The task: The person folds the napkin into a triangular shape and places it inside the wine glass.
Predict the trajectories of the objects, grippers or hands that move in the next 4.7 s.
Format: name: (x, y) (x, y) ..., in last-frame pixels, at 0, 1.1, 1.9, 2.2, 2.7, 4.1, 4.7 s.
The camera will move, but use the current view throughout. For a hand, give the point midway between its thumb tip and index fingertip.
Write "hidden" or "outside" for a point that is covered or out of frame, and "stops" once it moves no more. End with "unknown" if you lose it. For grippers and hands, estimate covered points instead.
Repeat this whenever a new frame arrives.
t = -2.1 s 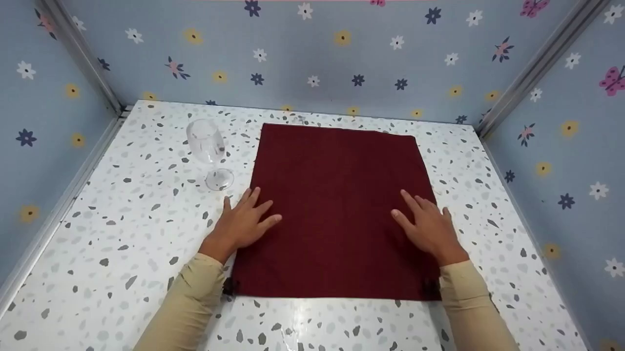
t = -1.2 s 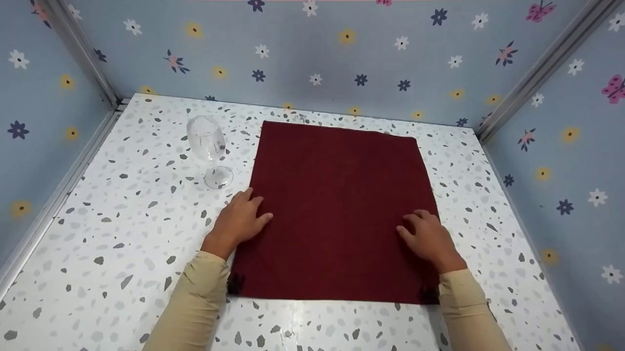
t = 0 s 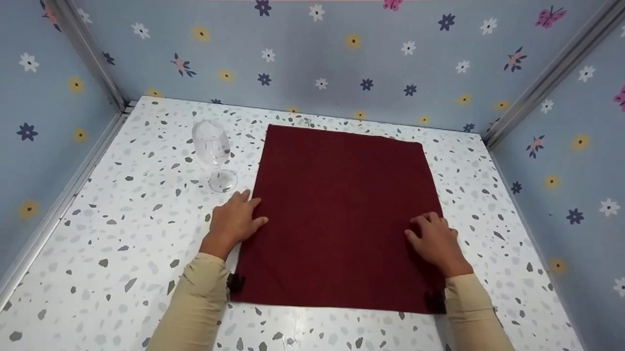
right hand: (401, 222) (414, 191) (412, 180) (411, 182) (414, 181) (413, 173) (413, 172)

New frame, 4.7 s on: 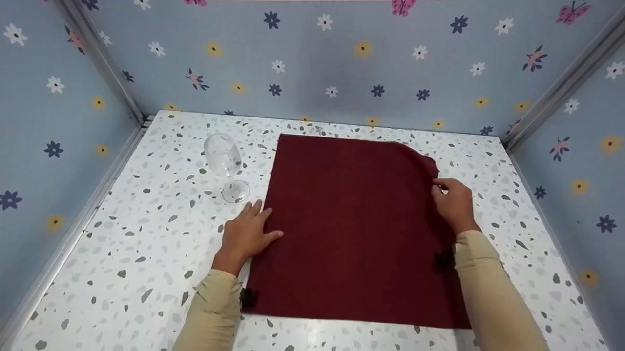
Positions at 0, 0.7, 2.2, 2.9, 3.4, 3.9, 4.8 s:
dark red cloth napkin: (356, 225) (354, 224) (348, 226) (347, 229) stops
right hand: (427, 179) (420, 180) (408, 186) (401, 192) (391, 192) (393, 190) (367, 190)

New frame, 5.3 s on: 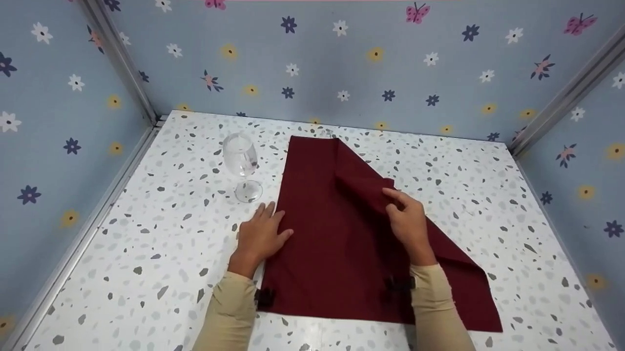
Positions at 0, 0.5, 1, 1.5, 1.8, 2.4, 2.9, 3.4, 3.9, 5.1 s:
right hand: (380, 193) (369, 192) (364, 195) (354, 196) (347, 199) (330, 211) (320, 220) (311, 227) (304, 235) (284, 255)

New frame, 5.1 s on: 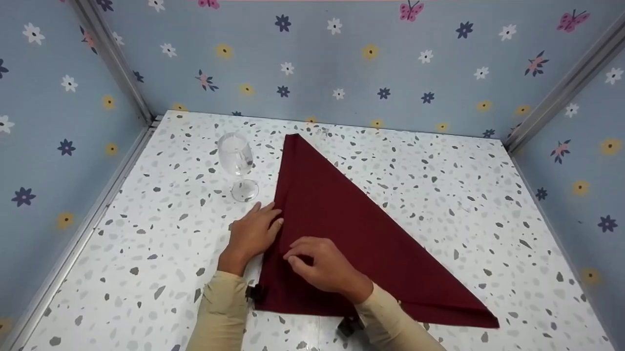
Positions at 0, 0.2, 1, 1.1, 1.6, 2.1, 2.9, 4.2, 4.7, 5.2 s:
left hand: (275, 211) (274, 207) (276, 213) (276, 215) (274, 218) (273, 218) (270, 223) stops
right hand: (280, 254) (278, 258) (268, 278) (267, 281) (263, 289) (263, 293) (260, 299) (270, 298) (298, 281) (320, 266)

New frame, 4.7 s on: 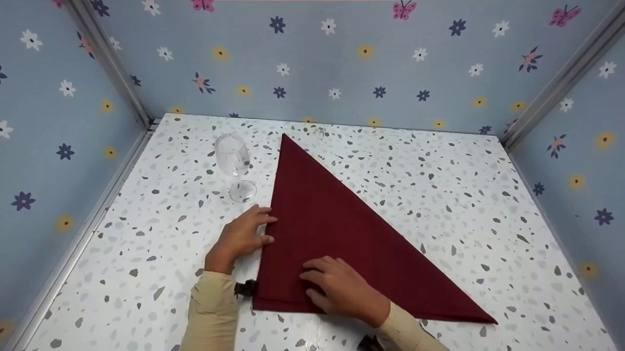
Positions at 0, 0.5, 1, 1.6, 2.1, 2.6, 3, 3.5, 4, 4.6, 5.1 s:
dark red cloth napkin: (341, 242) (341, 242) (341, 242) (339, 241) (340, 236) (341, 231) (342, 231) (341, 227) (343, 222) (349, 217) (352, 214)
left hand: (268, 225) (268, 226) (268, 225) (270, 225) (274, 226) (277, 227) (276, 227) (278, 227) (283, 229) (290, 232) (292, 231)
right hand: (296, 279) (318, 264) (334, 256) (355, 257) (356, 248) (362, 240) (372, 240) (378, 241) (385, 236) (391, 223) (394, 221)

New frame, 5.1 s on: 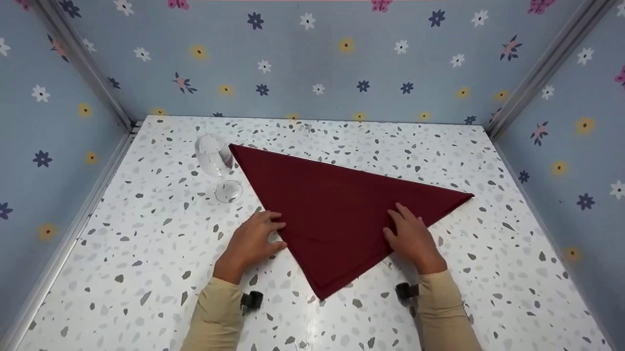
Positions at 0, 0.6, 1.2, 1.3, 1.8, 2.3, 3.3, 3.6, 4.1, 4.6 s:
dark red cloth napkin: (338, 210) (338, 208) (344, 199) stops
left hand: (279, 229) (279, 227) (287, 221) (288, 220) (296, 222) (310, 234) (326, 255) (329, 260) (335, 266) (335, 261)
right hand: (381, 215) (376, 224) (379, 213) (379, 211) (378, 213) (363, 232) (346, 259) (345, 260) (347, 257) (346, 254)

